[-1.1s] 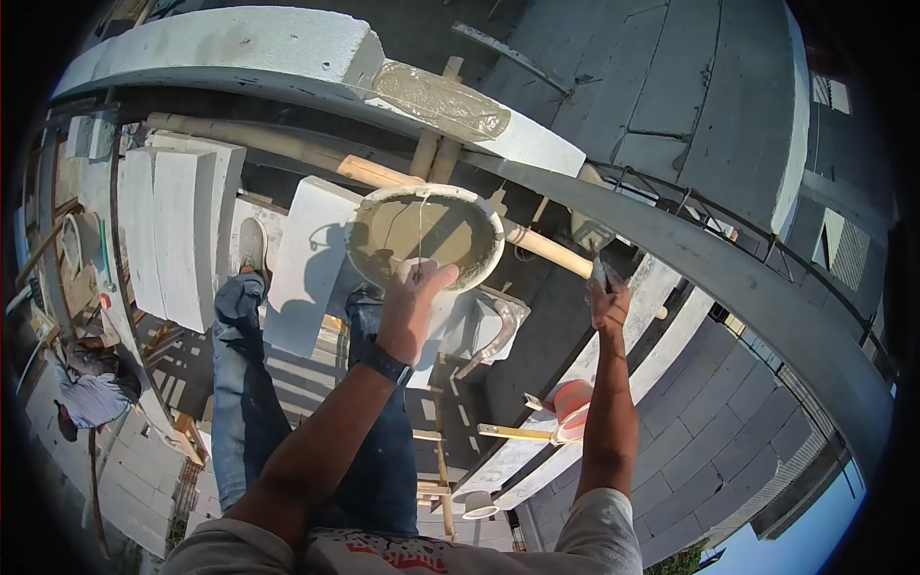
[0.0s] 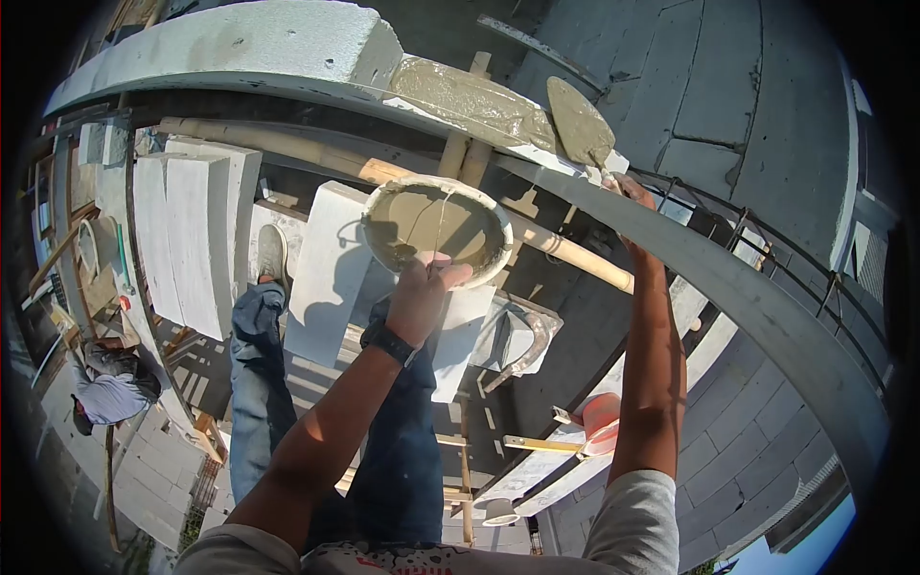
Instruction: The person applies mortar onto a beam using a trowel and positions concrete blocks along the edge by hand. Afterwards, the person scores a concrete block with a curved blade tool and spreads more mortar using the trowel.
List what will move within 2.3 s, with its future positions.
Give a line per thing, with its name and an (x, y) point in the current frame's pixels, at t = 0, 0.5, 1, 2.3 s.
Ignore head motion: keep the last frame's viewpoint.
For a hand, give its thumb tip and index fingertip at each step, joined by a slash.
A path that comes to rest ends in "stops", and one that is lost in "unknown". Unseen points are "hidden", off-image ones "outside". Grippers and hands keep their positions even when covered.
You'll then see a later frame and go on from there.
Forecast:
pointed metal trowel: (582, 129) (570, 135) (605, 182) (579, 150)
left hand: (463, 268)/(452, 263) (461, 262)/(464, 252) (462, 247)/(455, 247) (438, 252)/(437, 261)
right hand: (607, 183)/(609, 177) (619, 174)/(613, 180) (633, 251)/(624, 251) (602, 225)/(605, 209)

